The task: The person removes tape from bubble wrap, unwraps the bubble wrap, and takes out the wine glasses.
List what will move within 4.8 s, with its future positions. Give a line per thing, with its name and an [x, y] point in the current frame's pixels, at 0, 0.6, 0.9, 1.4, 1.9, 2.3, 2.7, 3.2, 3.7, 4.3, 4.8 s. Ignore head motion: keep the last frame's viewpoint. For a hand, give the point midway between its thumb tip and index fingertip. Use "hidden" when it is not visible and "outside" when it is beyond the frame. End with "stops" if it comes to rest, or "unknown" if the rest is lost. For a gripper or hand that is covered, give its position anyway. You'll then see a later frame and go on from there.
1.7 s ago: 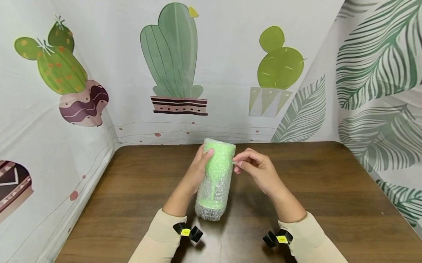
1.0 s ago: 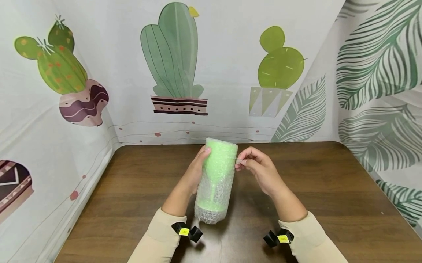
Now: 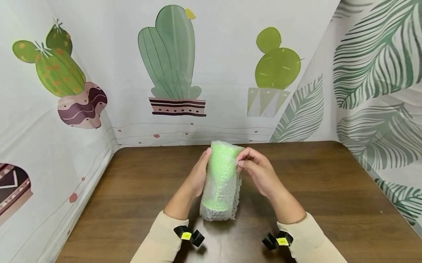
right hand: [241, 163] [239, 165] [240, 165] [243, 165] [245, 164] [247, 163] stops

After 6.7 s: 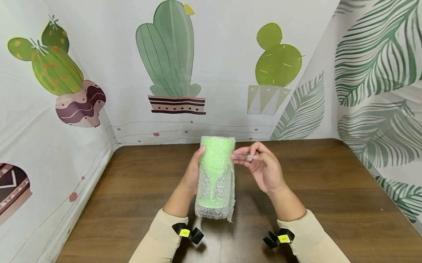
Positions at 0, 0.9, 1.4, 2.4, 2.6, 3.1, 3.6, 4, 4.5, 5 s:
left hand: [213, 152] [210, 150] [206, 148] [208, 147] [209, 148] [213, 152] [214, 153] [214, 152] [220, 150] [222, 152]
right hand: [255, 158] [258, 157] [260, 156] [254, 156] [251, 154] [238, 156] [237, 160] [239, 160] [238, 160] [237, 163]

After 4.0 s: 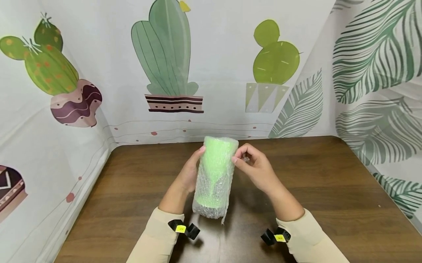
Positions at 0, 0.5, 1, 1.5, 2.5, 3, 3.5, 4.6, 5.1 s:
left hand: [212, 151] [218, 149] [220, 151] [221, 151] [221, 151] [221, 152] [220, 152] [220, 152] [217, 150]
right hand: [237, 159] [236, 158] [235, 162] [238, 161] [241, 161] [241, 161] [242, 162] [247, 161] [247, 161]

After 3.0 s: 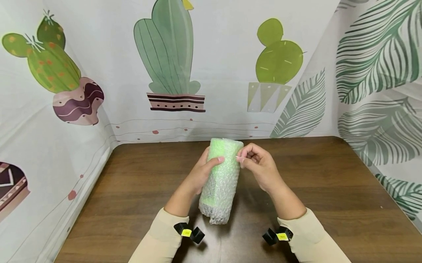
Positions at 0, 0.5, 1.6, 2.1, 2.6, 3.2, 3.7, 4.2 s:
green plastic wine glass: [220, 170] [220, 172] [220, 172] [218, 170] [213, 167] stops
bubble wrap sheet: [220, 181] [220, 182] [220, 182] [218, 180] [214, 176] stops
left hand: [223, 152] [222, 152] [222, 152] [219, 150] [213, 146] [213, 146] [213, 146] [210, 144]
right hand: [243, 161] [244, 161] [249, 161] [249, 161] [251, 158] [248, 155] [244, 156] [240, 153]

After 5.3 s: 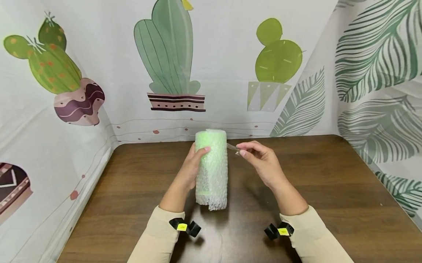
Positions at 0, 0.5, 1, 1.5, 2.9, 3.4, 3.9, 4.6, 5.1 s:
green plastic wine glass: [210, 161] [207, 163] [211, 173] [208, 182] [218, 191] stops
bubble wrap sheet: [212, 169] [209, 171] [211, 181] [209, 189] [219, 199] [219, 199] [222, 200] stops
clear tape strip: [235, 150] [248, 152] [271, 160] [278, 169] hidden hidden hidden hidden hidden
left hand: [209, 143] [206, 145] [209, 155] [205, 164] [216, 169] stops
right hand: [241, 150] [250, 151] [270, 162] [277, 166] [232, 186] [229, 178] [233, 170] [237, 168] [239, 168]

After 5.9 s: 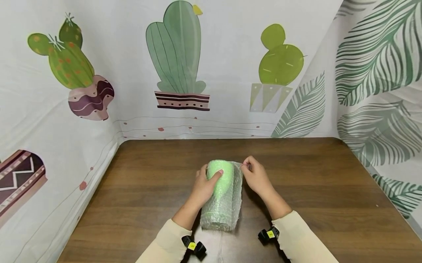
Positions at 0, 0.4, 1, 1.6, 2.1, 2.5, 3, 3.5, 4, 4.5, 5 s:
green plastic wine glass: [220, 188] [219, 188] [218, 188] [216, 187] [216, 188] [215, 188] [214, 187] [208, 187] [201, 186] [197, 185] [196, 185]
left hand: [216, 167] [215, 167] [214, 168] [210, 168] [215, 164] [230, 178] [227, 179] [214, 178] [201, 176] [193, 178] [182, 176]
right hand: [245, 167] [247, 167] [251, 169] [255, 173] [244, 168] [236, 175] [236, 173] stops

